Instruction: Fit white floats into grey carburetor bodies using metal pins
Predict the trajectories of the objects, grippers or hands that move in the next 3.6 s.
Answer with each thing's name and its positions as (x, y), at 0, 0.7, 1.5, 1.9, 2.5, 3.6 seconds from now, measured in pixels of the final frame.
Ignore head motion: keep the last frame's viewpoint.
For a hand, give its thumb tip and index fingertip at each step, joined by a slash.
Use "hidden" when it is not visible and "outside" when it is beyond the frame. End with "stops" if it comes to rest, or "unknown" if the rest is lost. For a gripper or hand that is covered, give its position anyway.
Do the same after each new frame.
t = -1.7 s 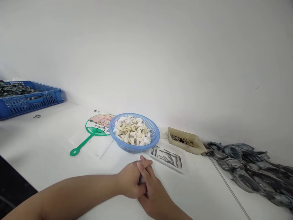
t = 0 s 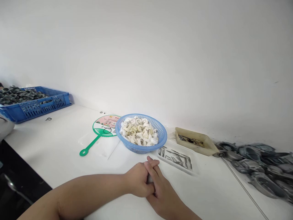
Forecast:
right hand: (150, 188)/(145, 162) (150, 192)/(145, 163) (154, 184)/(145, 163) (154, 186)/(145, 163) (154, 187)/(145, 163) (157, 187)/(145, 163)

